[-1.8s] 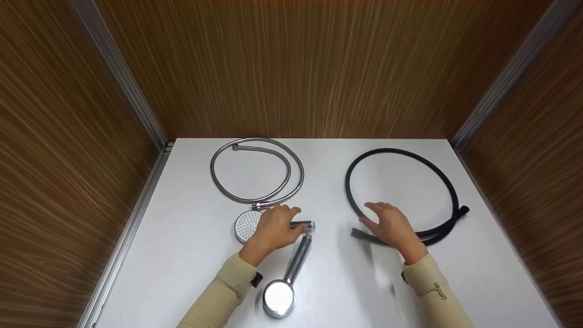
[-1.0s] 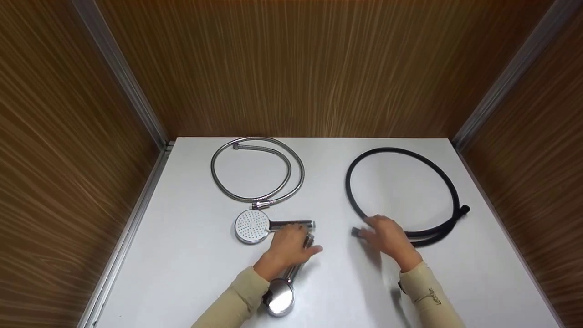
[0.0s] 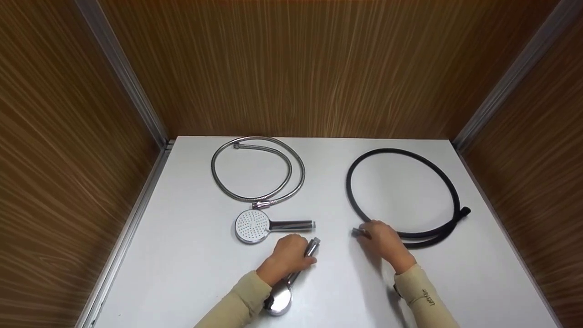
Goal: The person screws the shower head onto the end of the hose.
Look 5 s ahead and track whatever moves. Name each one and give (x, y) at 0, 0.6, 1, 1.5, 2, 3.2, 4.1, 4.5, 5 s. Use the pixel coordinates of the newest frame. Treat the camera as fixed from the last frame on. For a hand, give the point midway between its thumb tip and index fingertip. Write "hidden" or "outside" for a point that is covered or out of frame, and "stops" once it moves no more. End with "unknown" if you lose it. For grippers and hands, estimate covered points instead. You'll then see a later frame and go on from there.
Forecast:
chrome shower head: (281, 295) (260, 267) (262, 248) (270, 228) (277, 224) (291, 210) (295, 210) stops
left hand: (313, 255) (311, 248) (319, 236) (328, 232) (336, 228) (345, 223) stops

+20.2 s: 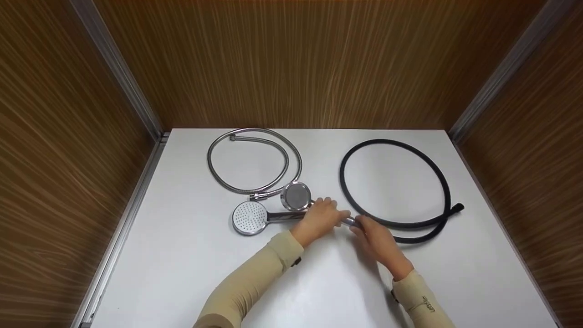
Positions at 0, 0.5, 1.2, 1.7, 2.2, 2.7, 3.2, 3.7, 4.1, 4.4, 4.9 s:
left hand: (348, 218) (348, 218) (352, 218) (355, 217) (355, 218) (348, 215) (352, 218) (347, 214) (327, 210) (315, 210) (301, 218)
right hand: (358, 223) (357, 225) (359, 229) (362, 228) (363, 228) (362, 227) (360, 227) (353, 216) (343, 208) (330, 203) (302, 198)

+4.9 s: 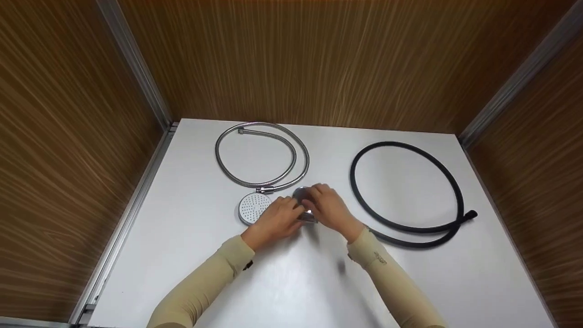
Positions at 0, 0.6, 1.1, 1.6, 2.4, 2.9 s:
right hand: (309, 194) (288, 190) (279, 187) (275, 189) stops

